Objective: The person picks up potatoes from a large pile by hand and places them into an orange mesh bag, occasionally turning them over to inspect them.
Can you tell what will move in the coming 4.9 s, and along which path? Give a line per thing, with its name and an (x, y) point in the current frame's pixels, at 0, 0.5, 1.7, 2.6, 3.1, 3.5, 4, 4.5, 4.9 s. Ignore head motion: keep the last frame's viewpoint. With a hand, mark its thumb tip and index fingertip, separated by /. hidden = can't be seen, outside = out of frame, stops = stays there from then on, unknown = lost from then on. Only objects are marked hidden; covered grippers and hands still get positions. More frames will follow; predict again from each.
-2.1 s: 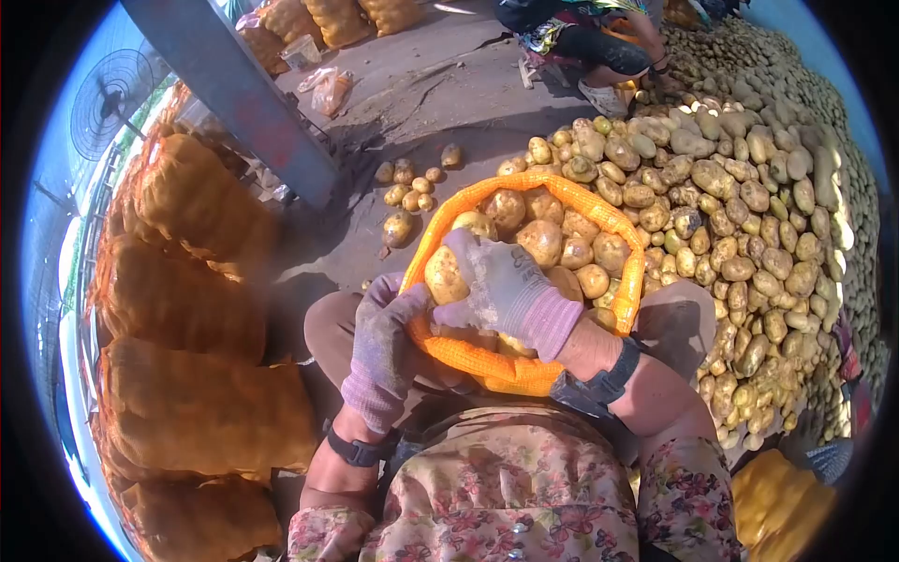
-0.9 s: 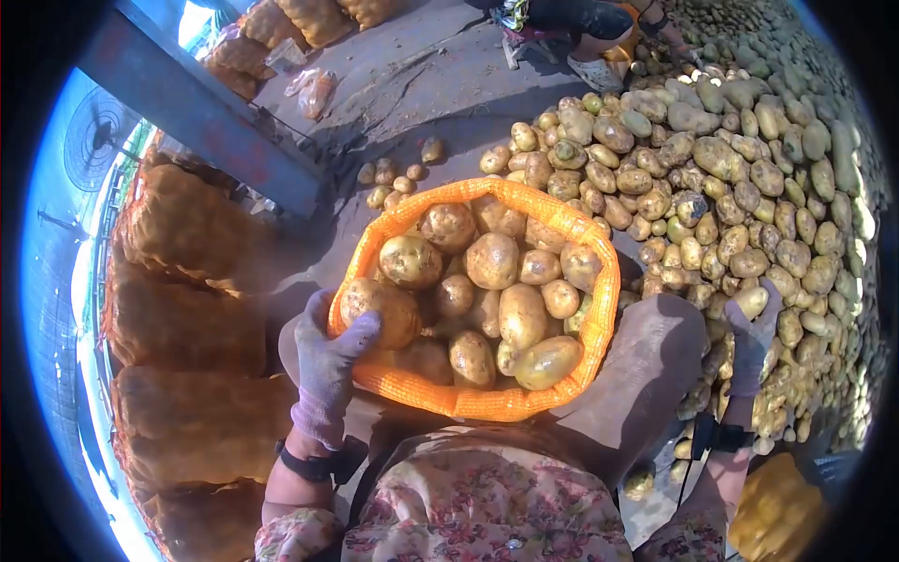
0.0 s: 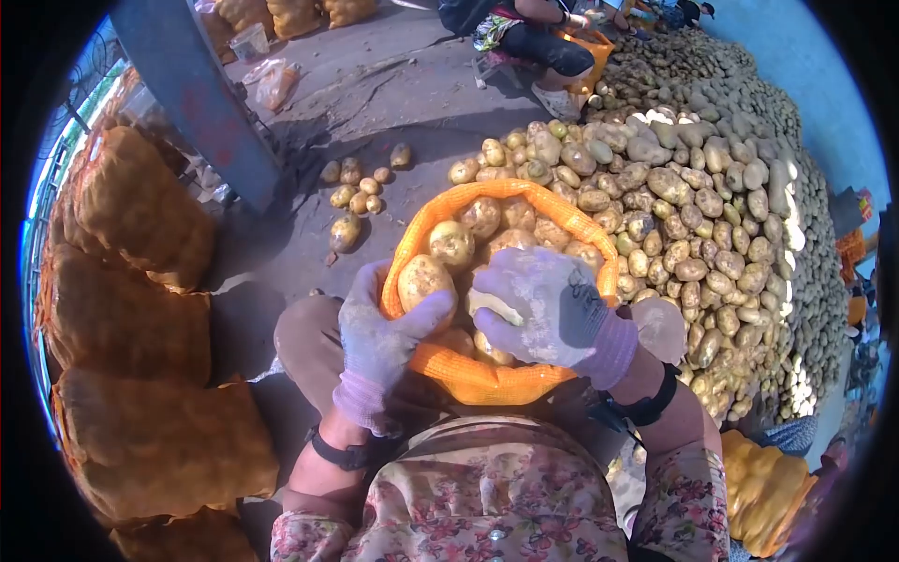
large tan potato: (426, 288) (415, 285) (422, 287) (423, 288) (400, 284) (415, 289) (422, 287) (412, 280) (415, 284)
smooth pale yellow potato: (492, 306) (465, 306) stops
left hand: (445, 293)/(408, 264) (431, 289)/(398, 270) (421, 287)/(397, 272) (431, 290)/(400, 267) (397, 277)/(388, 261) (415, 286)/(397, 269) (423, 288)/(402, 270) (406, 287)/(389, 267) (414, 288)/(394, 273)
right hand: (485, 321)/(488, 294) (452, 239)/(456, 191) (612, 401)/(629, 392) (484, 272)/(477, 232) (593, 434)/(606, 417) (597, 426)/(620, 416) (526, 302)/(509, 269) (658, 370)/(669, 359) (637, 339)/(646, 319)

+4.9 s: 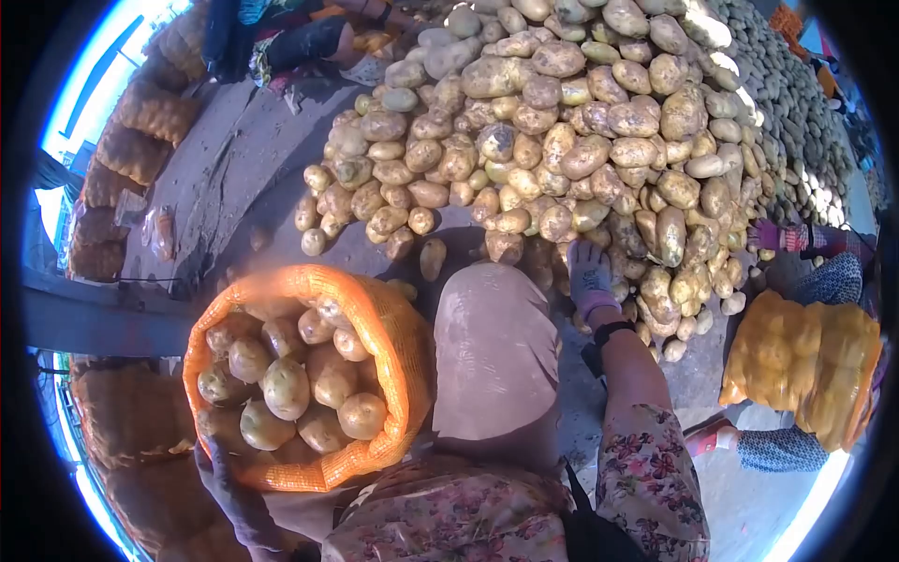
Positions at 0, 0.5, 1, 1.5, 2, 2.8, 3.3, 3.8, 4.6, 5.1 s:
open orange mesh bag: (306, 378) (300, 380) (258, 421) (268, 404) (297, 391) (280, 389) (259, 416) (239, 446) (271, 421) (293, 416)
long blotchy potato: hidden (566, 243) (266, 454) (262, 462) (260, 456) (294, 456) (288, 461) (270, 467) (242, 475) (244, 475)
long yellow potato: hidden hidden hidden hidden hidden hidden (281, 397) (282, 488) (303, 494) (304, 494)
left hand: (211, 440)/(212, 422) (229, 461)/(224, 442) (248, 486)/(247, 465) (298, 497)/(254, 480) (264, 488)/(239, 462) (277, 499)/(274, 470) (280, 498)/(276, 488) (270, 499)/(247, 480) (296, 511)/(307, 494) (313, 517)/(298, 495)
right hand: (577, 267)/(574, 240) (615, 220)/(582, 216) (273, 502)/(234, 428) (258, 499)/(232, 456) (324, 451)/(307, 390) (614, 299)/(624, 292) (324, 441)/(263, 357) (311, 505)/(277, 455) (342, 476)/(329, 463) (336, 508)/(341, 502)

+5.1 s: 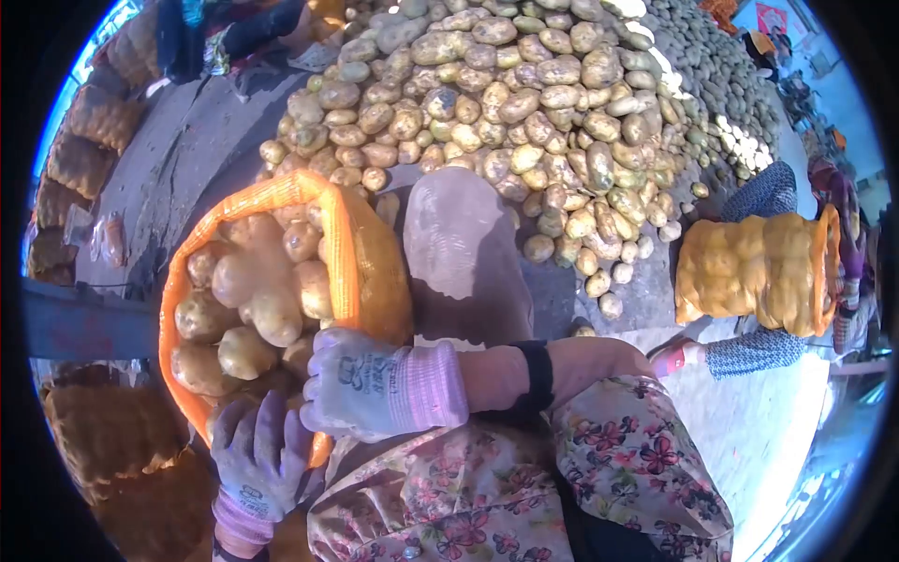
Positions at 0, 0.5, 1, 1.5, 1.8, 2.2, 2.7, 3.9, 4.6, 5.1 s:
open orange mesh bag: (284, 316) (304, 310) (267, 322) (247, 340) (250, 342) (265, 328) (262, 333) (272, 326) (290, 301) (303, 300)
plump speckled potato: hidden hidden (597, 237) (299, 370) (320, 391) (339, 387) stops
left hand: (310, 453)/(293, 413) (295, 460)/(273, 410) (297, 443)/(289, 423) (304, 437)/(284, 420) (329, 466)/(290, 375) (327, 455)/(300, 376) (322, 464)/(318, 394) (345, 432)/(341, 358) (355, 443)/(320, 370) (368, 442)/(305, 368)
right hand: (337, 426)/(342, 414) (576, 312)/(582, 304) (593, 231)/(590, 220) (304, 415)/(254, 340) (339, 452)/(271, 341) (424, 383)/(366, 368) (391, 389)/(355, 352) (367, 399)/(350, 398) (365, 352)/(355, 312) (495, 277)/(505, 266)

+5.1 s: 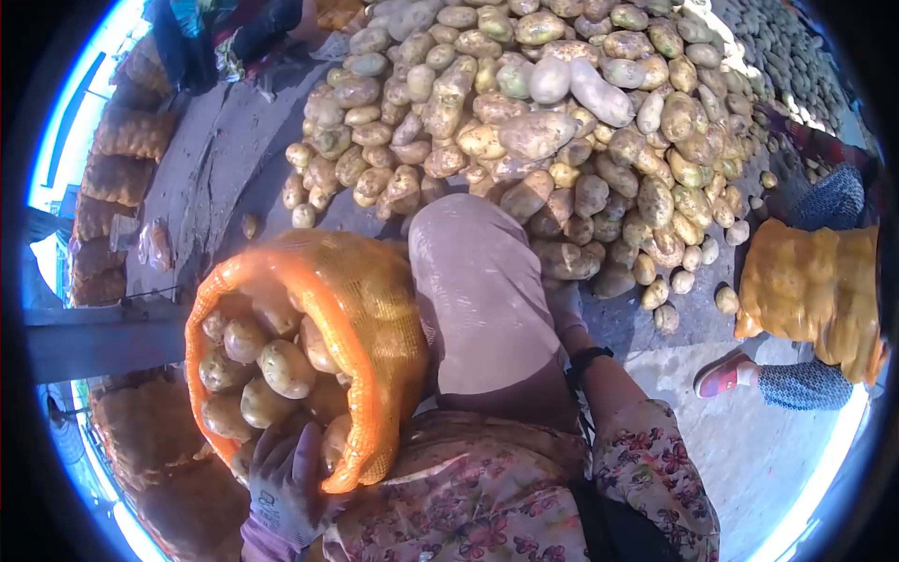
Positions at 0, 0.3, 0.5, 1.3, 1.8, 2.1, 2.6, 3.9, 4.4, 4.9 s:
open orange mesh bag: (306, 360) (273, 382) (266, 389) (246, 407) (271, 392) (273, 391) (269, 400) (335, 361) (283, 380) (262, 396)
golden oval potato: hidden hidden (590, 220) (295, 427) hidden hidden hidden hidden (299, 434) (299, 434)
tan oval potato: hidden hidden hidden hidden hidden hidden hidden (622, 301) (535, 347) (296, 432)
left hand: (367, 495)/(312, 425) (336, 491)/(304, 453) (338, 492)/(305, 455) (336, 504)/(296, 470) (357, 428)/(351, 405) (393, 400)/(388, 394) (383, 413)/(379, 402) (375, 452)/(363, 396) (391, 462)/(353, 395) (379, 494)/(361, 459)
right hand: (542, 281)/(553, 269) (580, 284)/(584, 274) (571, 232)/(588, 191) (323, 466)/(285, 418) (410, 439)/(397, 440) (408, 431)/(397, 433) (400, 434)/(392, 439) (635, 303)/(636, 306) (641, 262)/(649, 255) (344, 423)/(284, 404)

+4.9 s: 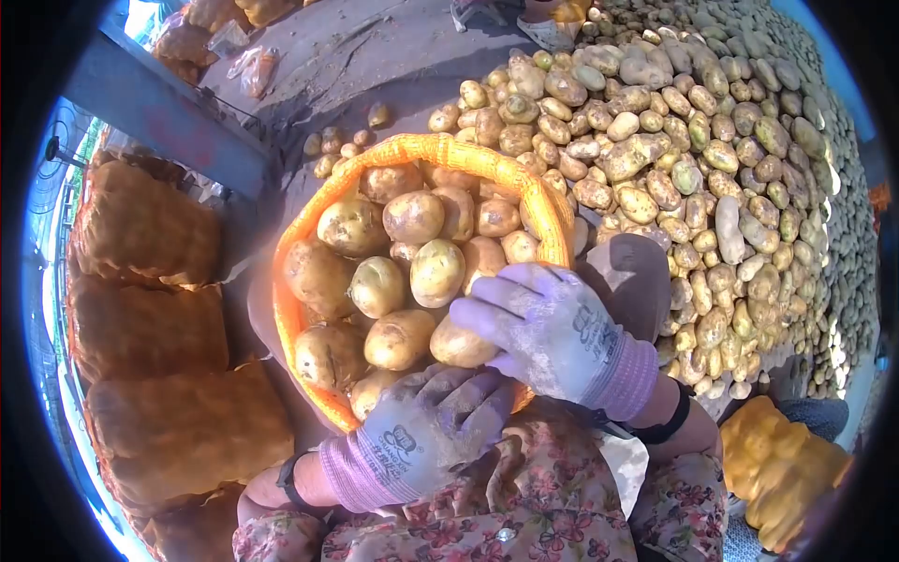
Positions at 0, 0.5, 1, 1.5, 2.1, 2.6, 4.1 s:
open orange mesh bag: (423, 281) (439, 291) (461, 289) (474, 288) (430, 290) (408, 298) (408, 298)
large pale oblong potato: (591, 387) (591, 387) (591, 387) (591, 387) (551, 360) (444, 284) (514, 290)
left hand: (489, 438)/(509, 396) (475, 371)/(472, 275) (476, 374)/(496, 314) (486, 365)/(488, 306) (446, 371)/(473, 322) (338, 306)/(328, 248) (512, 375)/(560, 193)
right hand: (506, 354)/(476, 305) (491, 344)/(481, 307) (676, 305)/(687, 288) (562, 401)/(568, 388) (573, 413)/(580, 396) (449, 316)/(421, 248) (503, 316)/(543, 160)

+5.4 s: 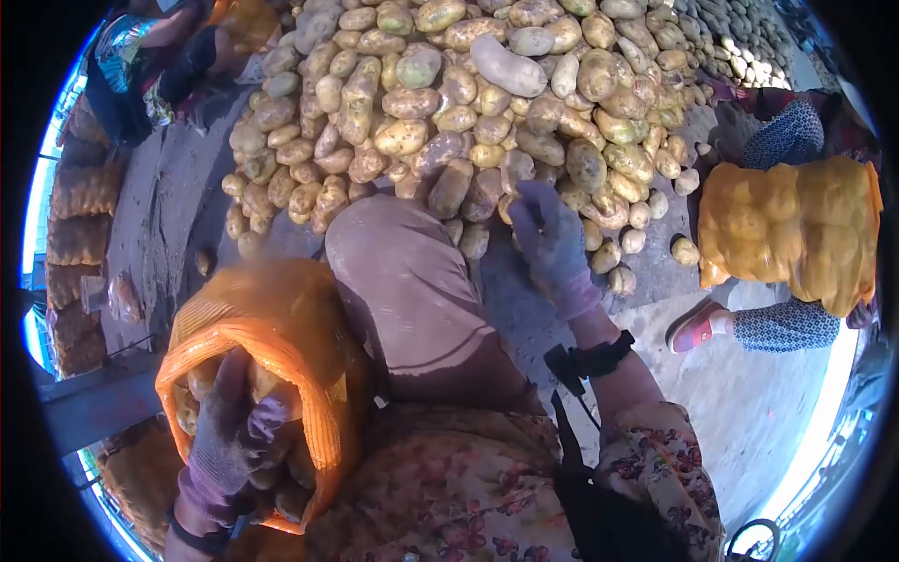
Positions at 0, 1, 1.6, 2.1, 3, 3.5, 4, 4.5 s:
open orange mesh bag: (267, 391) (235, 434) (204, 455) (204, 455) (192, 433) (223, 385) (207, 376) (202, 440)
very large dusty potato: hidden (295, 213) (169, 410) (201, 374) (188, 349) (201, 344) (197, 328) (205, 333)
left hand: (284, 396)/(265, 350) (232, 438)/(251, 389) (140, 417)/(168, 378) (173, 367)/(205, 361) (156, 335)/(209, 329) (158, 328)/(205, 321) (155, 308)/(213, 308) (174, 320)/(222, 344)
right hand: (515, 210)/(523, 189) (286, 209)/(282, 133) (193, 449)/(162, 368) (243, 331)/(209, 287) (197, 315)/(175, 293) (461, 227)/(481, 225) (449, 253)/(466, 242) (247, 374)/(176, 293)

